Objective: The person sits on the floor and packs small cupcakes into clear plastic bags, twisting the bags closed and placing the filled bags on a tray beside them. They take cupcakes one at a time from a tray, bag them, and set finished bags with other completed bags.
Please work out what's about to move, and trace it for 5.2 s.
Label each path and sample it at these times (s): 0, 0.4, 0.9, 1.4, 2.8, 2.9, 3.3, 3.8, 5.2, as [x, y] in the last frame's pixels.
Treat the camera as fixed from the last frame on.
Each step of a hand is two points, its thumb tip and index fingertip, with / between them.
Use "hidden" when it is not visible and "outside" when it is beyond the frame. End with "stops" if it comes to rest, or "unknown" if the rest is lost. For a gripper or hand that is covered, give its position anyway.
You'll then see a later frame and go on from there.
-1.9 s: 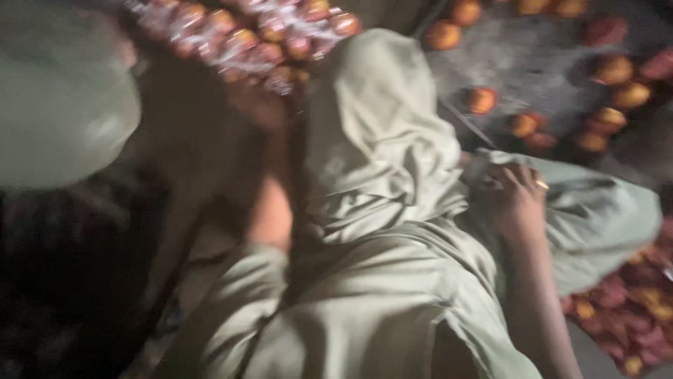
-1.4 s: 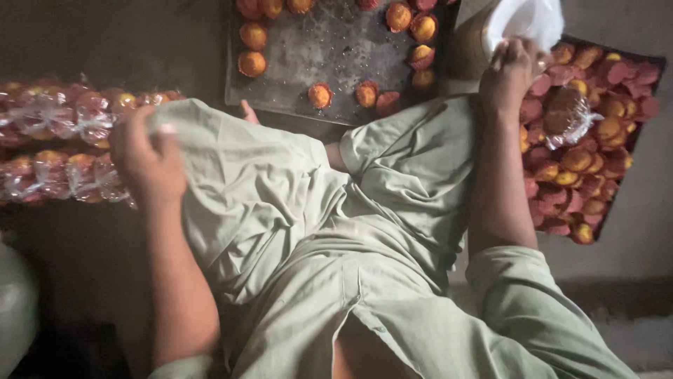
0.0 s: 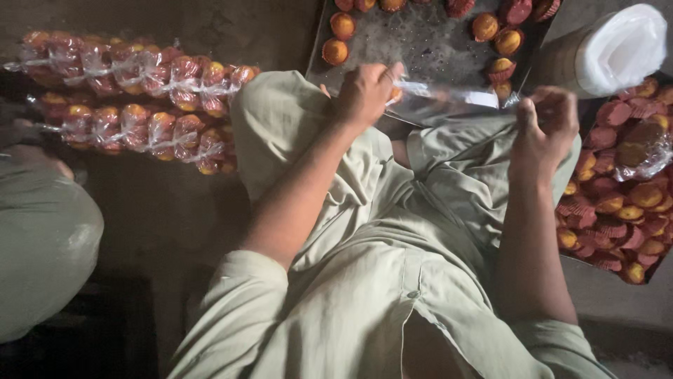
clear plastic bag: [452, 97] [434, 133] [444, 133] [384, 34] [463, 45] [445, 47] [426, 46] [421, 107] [417, 104]
stack of cupcakes in red liners: hidden hidden hidden hidden [451, 105] [441, 107] [435, 109] [486, 125] [412, 110]
left hand: [396, 72]/[390, 90] [435, 130]/[408, 124] [420, 130]/[426, 117] [357, 28]/[350, 10] [442, 119]/[445, 92] [436, 123]/[438, 97] [427, 120]/[429, 97] [398, 107]/[403, 102] [427, 102]/[423, 87]
right hand: [522, 101]/[536, 96] [428, 154]/[427, 150] [457, 136]/[460, 127] [439, 112]/[445, 86] [466, 106]/[477, 100] [458, 116]/[471, 104] [430, 137]/[467, 106] [463, 143]/[510, 109] [438, 117]/[427, 97]

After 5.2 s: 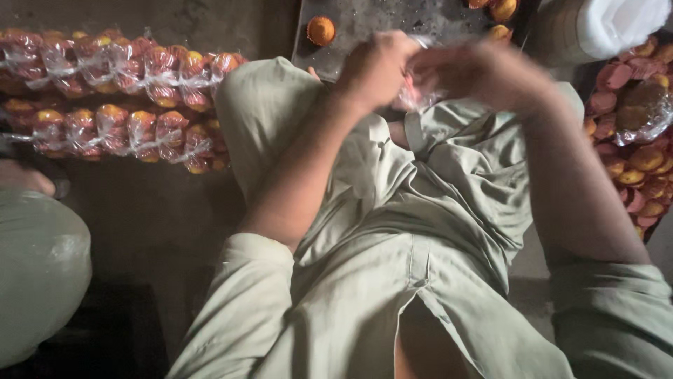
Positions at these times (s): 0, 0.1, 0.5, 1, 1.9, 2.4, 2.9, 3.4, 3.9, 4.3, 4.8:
clear plastic bag: [414, 79] [412, 60] [359, 39] [348, 2] [364, 0] [379, 3] [431, 63] [481, 100] [498, 150] [501, 144] [512, 145]
stack of cupcakes in red liners: [410, 86] [399, 76] [344, 61] [338, 10] [354, 8] [365, 10] [410, 72] [445, 120] [473, 159] [474, 154] hidden
stack of cupcakes in red liners: hidden hidden hidden outside outside [458, 13] [432, 60] [478, 86] [512, 142] [513, 136] hidden
left hand: [425, 76]/[420, 60] [402, 59]/[409, 41] [325, 42]/[334, 27] [313, 13]/outside [330, 12]/outside [349, 15]/outside [409, 71]/[437, 41] [567, 141]/[578, 134] [572, 210]/[612, 208] [571, 206]/[571, 200] [503, 146]/[513, 136]
right hand: [439, 92]/[426, 71] [461, 63]/[454, 40] [441, 58]/[447, 42] [487, 15]/outside outside outside [416, 92]/[416, 70] [504, 146]/[504, 129] [498, 194]/[507, 174] [516, 227]/[514, 214] [531, 172]/[543, 172]

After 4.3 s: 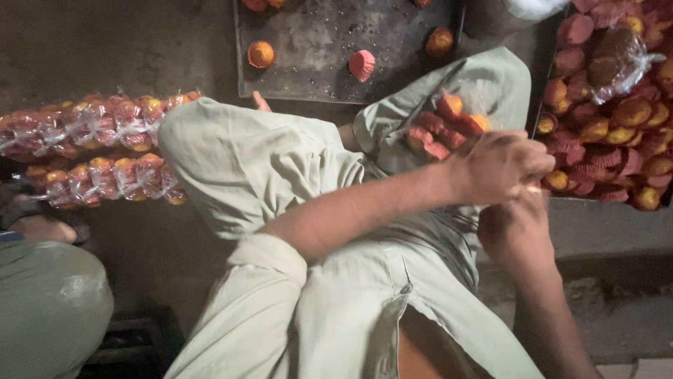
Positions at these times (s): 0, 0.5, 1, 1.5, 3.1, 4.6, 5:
clear plastic bag: [452, 126] [452, 127] [360, 179] [438, 93] [236, 134] hidden hidden
clear plastic bag: hidden hidden hidden hidden hidden [437, 28] [385, 101]
left hand: [530, 181]/[529, 175] [438, 132]/[444, 119] [351, 189]/[348, 184] [419, 149]/[425, 139] [201, 146]/[214, 145] [241, 131]/[239, 101] [335, 117]/[332, 114]
right hand: [491, 210]/[485, 197] [484, 151]/[493, 149] [379, 194]/[370, 180] [433, 153]/[433, 118] [374, 135]/[368, 110] [398, 111]/[384, 91] [441, 84]/[436, 82]

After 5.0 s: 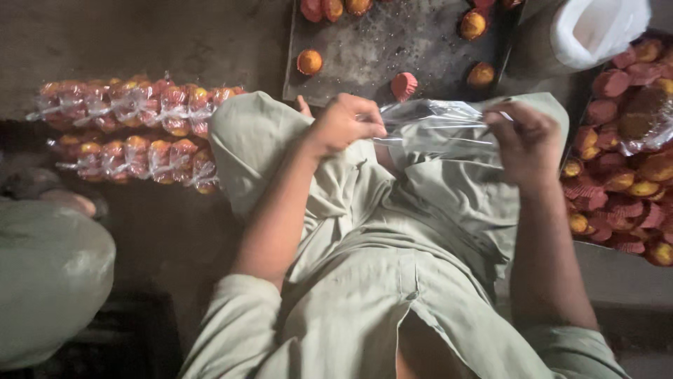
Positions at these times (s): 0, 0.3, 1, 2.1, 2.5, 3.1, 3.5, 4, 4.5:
clear plastic bag: [433, 126] [432, 113] [419, 121] [382, 134] [386, 128] [389, 124] [395, 107] outside outside
left hand: [383, 134]/[380, 130] [377, 93]/[372, 108] [411, 136]/[409, 123] [400, 179]/[429, 163] [430, 197]/[504, 153] [468, 232]/[542, 200] [415, 141]/[433, 132] outside outside
right hand: [489, 119]/[485, 117] [495, 112]/[502, 103] [441, 117]/[449, 103] [387, 149]/[388, 139] [382, 148]/[382, 131] [386, 152]/[384, 139] [404, 144]/[405, 125] [401, 83]/[406, 65] [328, 6]/outside

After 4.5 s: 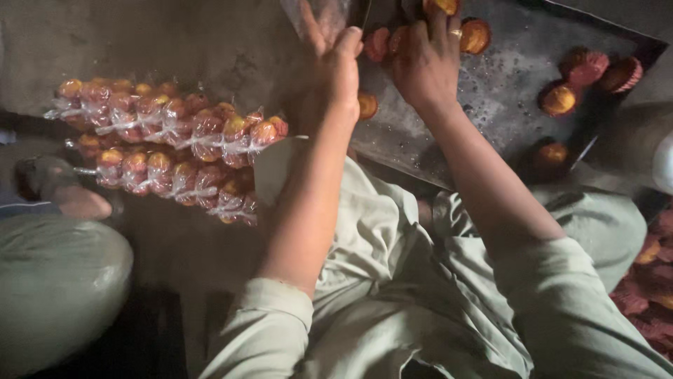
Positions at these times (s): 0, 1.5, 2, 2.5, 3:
clear plastic bag: [318, 21] [445, 151] [453, 218] [470, 190] [449, 168]
stack of cupcakes in red liners: [394, 44] [485, 228] [479, 289] [459, 214] [443, 183]
left hand: [356, 35]/[309, 6] [452, 189]/[456, 176] [442, 215]/[467, 200] [465, 192]/[486, 188] [443, 151]/[463, 140]
right hand: [398, 50]/[411, 36] [465, 234]/[521, 210] [465, 271]/[467, 251] [461, 184]/[457, 176] [474, 193]/[463, 180]

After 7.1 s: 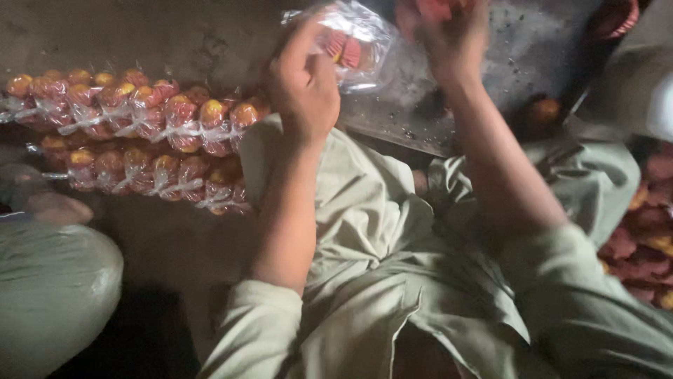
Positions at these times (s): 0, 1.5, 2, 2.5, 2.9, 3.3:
clear plastic bag: [349, 47] [547, 223] [553, 197] [523, 211] [430, 258] [532, 211]
stack of cupcakes in red liners: [345, 51] [538, 236] hidden hidden hidden hidden
left hand: [319, 54]/[333, 15] [596, 297]/[614, 300] [598, 280]/[619, 272] [503, 206]/[524, 189] [412, 273]/[414, 270] [491, 239]/[496, 224]

